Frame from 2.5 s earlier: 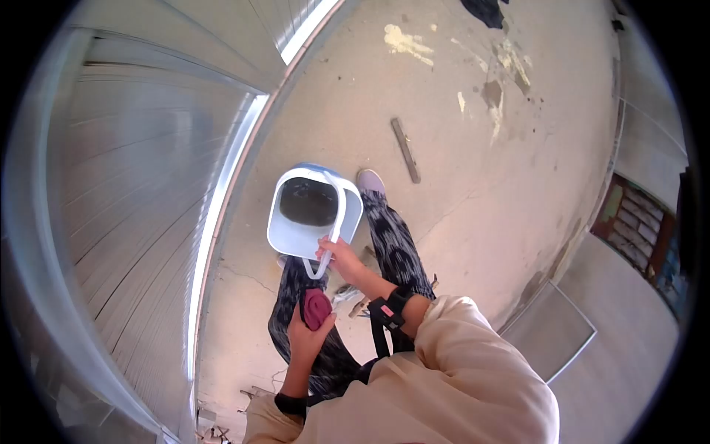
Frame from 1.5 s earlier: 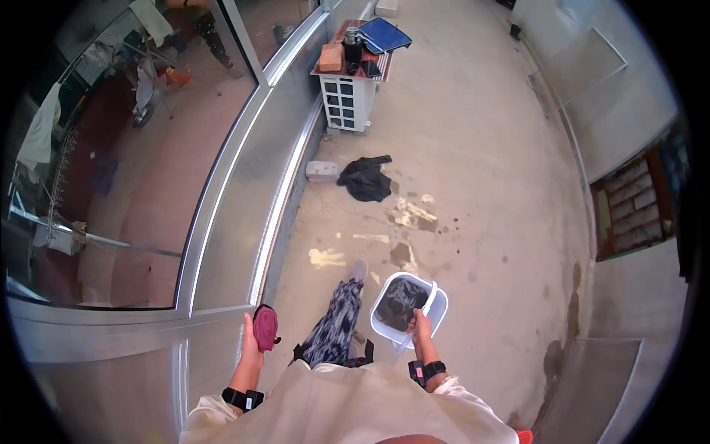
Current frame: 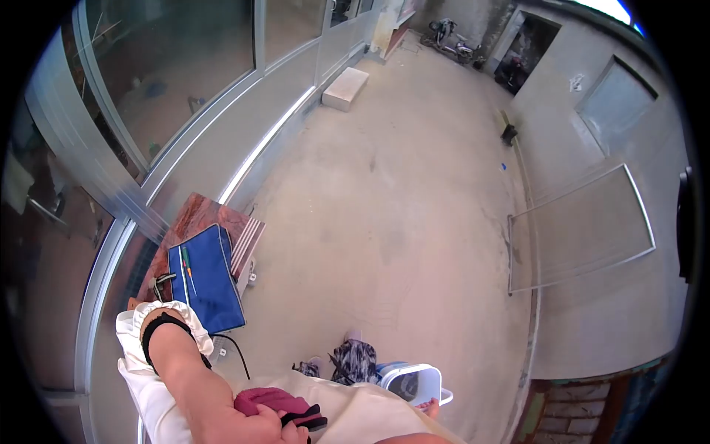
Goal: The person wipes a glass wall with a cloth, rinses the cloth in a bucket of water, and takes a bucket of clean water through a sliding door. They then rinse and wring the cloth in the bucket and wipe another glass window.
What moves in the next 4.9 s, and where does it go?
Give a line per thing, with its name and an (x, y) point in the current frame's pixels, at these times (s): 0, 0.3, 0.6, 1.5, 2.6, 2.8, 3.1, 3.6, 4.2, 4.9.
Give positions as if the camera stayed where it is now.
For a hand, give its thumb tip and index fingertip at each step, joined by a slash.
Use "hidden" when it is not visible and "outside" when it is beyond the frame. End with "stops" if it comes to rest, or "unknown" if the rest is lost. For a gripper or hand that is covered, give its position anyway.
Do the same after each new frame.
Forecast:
blue and white plastic bucket: (408, 383) (434, 307) (444, 228) hidden (403, 71) (398, 63) (386, 53) (362, 40) (321, 48) (285, 62)
magenta cloth with black trim: (275, 404) (398, 136) (399, 62) (356, 33) (346, 18) (350, 17) (353, 15) (360, 50) (379, 73) (408, 76)
metal-framed glass door with handle: (342, 27) (342, 27) (342, 27) (342, 27) (348, 11) (351, 10) (357, 6) (356, 0) stops
left hand: outside (400, 147)/(406, 144) (400, 66)/(404, 62) (355, 26)/(348, 23) (344, 12)/(332, 10) (346, 12)/(336, 8) (350, 11)/(340, 7) (353, 48)/(344, 48) (376, 72)/(373, 77) (409, 77)/(411, 84)
right hand: (434, 397)/(431, 402) (457, 312)/(457, 317) (466, 230)/(467, 233) unknown

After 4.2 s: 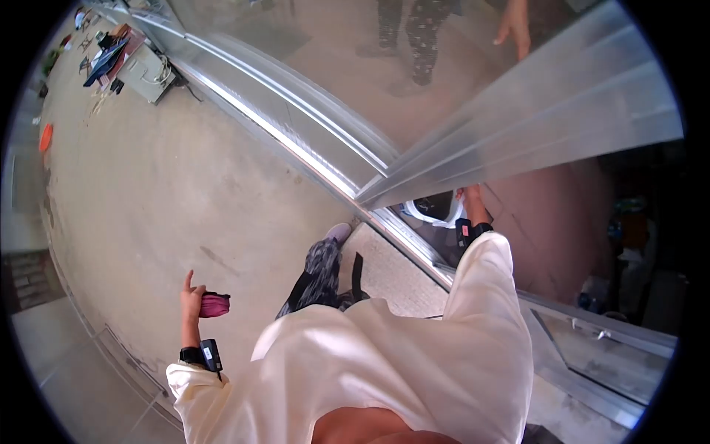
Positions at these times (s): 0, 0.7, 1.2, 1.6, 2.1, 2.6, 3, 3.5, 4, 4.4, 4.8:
blue and white plastic bucket: (435, 211) (428, 135) (403, 113) (356, 79) (190, 5) stops
magenta cloth with black trim: (214, 304) (234, 376) (250, 348) (253, 320) (226, 330) (192, 307) (192, 302) (195, 326) (166, 293) (245, 285) (221, 289)
metal-framed glass door with handle: (593, 361) (593, 361) (593, 361) (583, 382) (602, 375) (601, 408) hidden outside (563, 396) stops
left hand: (201, 290)/(191, 273) (216, 370)/(203, 361) (237, 338)/(227, 329) (244, 306)/(237, 288) (212, 317)/(207, 306) (179, 296)/(176, 287) (183, 295)/(185, 288) (179, 319)/(188, 318) (171, 299)/(179, 288) (223, 302)/(225, 289) (197, 274)/(198, 263)
right hand: (460, 176)/(459, 181) (440, 130)/(439, 133) (447, 241)/(452, 236) (525, 322)/(535, 323) (541, 298)/(548, 307) (523, 293)/(536, 306) (504, 288)/(522, 304) (497, 294)/(516, 305) (428, 307)/(437, 301) (280, 291)/(268, 267) (241, 296)/(259, 276)

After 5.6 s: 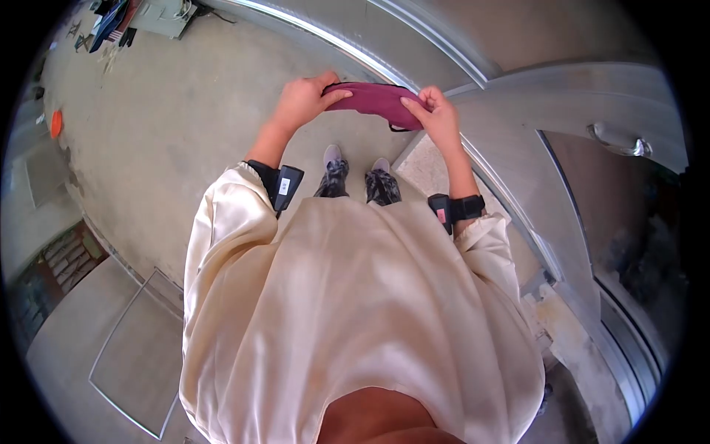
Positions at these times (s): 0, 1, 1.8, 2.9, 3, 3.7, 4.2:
magenta cloth with black trim: (374, 102) (376, 129) (366, 122) (358, 102) (352, 105) (251, 102) (263, 194)
left hand: (348, 92)/(335, 86) (337, 108)/(336, 93) (326, 116)/(331, 104) (338, 77)/(363, 83) (334, 90)/(342, 85) (246, 91)/(244, 86) (262, 187)/(260, 181)
right hand: (405, 99)/(421, 105) (409, 122)/(407, 116) (392, 147)/(398, 126) (380, 108)/(373, 95) (420, 118)/(415, 111) (438, 188)/(435, 186) (442, 202)/(440, 201)

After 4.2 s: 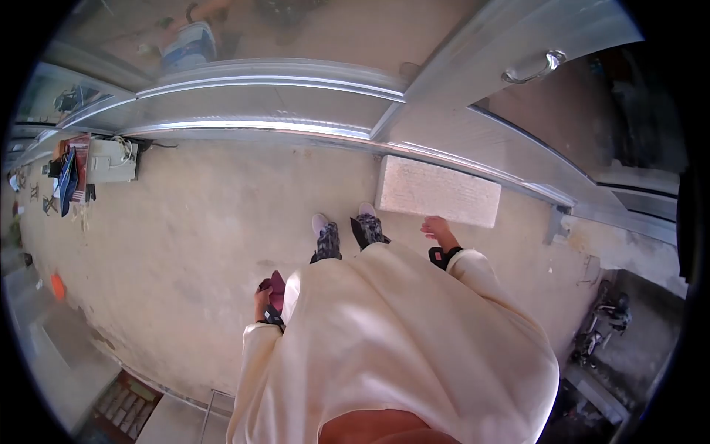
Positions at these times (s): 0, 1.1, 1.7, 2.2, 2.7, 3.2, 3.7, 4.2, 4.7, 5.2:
magenta cloth with black trim: (275, 291) (404, 135) (499, 41) (402, 110) (268, 75) (163, 90) (300, 91) (394, 108) (383, 103) (439, 103)
left hand: (271, 285)/(268, 281) (389, 157)/(402, 136) (239, 204)/(240, 198) (242, 224)/(243, 220) (227, 284)/(228, 281) (223, 283)/(224, 278) (227, 264)/(226, 260) (259, 236)/(259, 231) (247, 211)/(247, 204) (272, 200)/(271, 193)
right hand: (426, 219)/(424, 218) (432, 138)/(416, 124) (477, 35)/(516, 38) (401, 107)/(415, 105) (264, 88)/(262, 72) (171, 100)/(160, 95) (307, 103)/(294, 94) (393, 121)/(385, 105) (384, 113)/(377, 98) (452, 105)/(449, 100)

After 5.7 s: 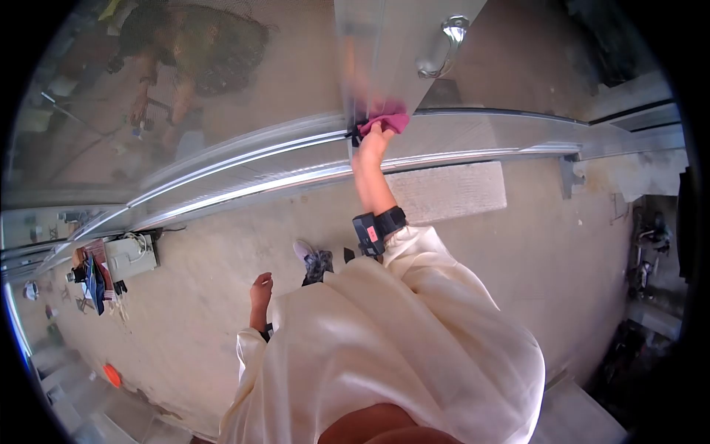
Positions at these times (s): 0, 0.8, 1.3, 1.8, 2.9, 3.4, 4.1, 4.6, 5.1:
magenta cloth with black trim: (383, 120) outside hidden hidden (407, 125) (437, 118) (513, 157) (574, 130) (551, 125)
left hand: (269, 279)/(268, 273) (265, 252)/(264, 246) (267, 246)/(269, 243) (266, 257)/(265, 250) (274, 292)/(273, 285) (278, 309)/(277, 302) (286, 301)/(286, 296) (366, 307)/(362, 303) (378, 298)/(375, 295)

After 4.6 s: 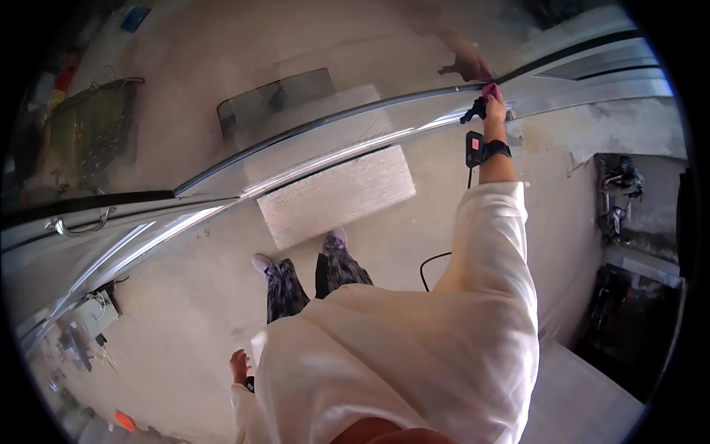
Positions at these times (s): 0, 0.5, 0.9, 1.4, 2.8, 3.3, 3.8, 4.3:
magenta cloth with black trim: (486, 98) (440, 101) (298, 174) (357, 122) (187, 219) (221, 262) (239, 262) (190, 259)
left hand: (244, 353)/(242, 348) (258, 340)/(258, 336) (239, 341)/(239, 335) (238, 330)/(237, 325) (231, 342)/(228, 336) (205, 274)/(200, 255) (209, 262)/(215, 253) (182, 264)/(184, 256)
right hand: (486, 94)/(491, 89) (438, 91)/(451, 95) (302, 159)/(303, 156) (355, 120)/(379, 107) (187, 218)/(178, 191) (232, 238)/(218, 242) (239, 249)/(238, 237) (197, 267)/(191, 252)

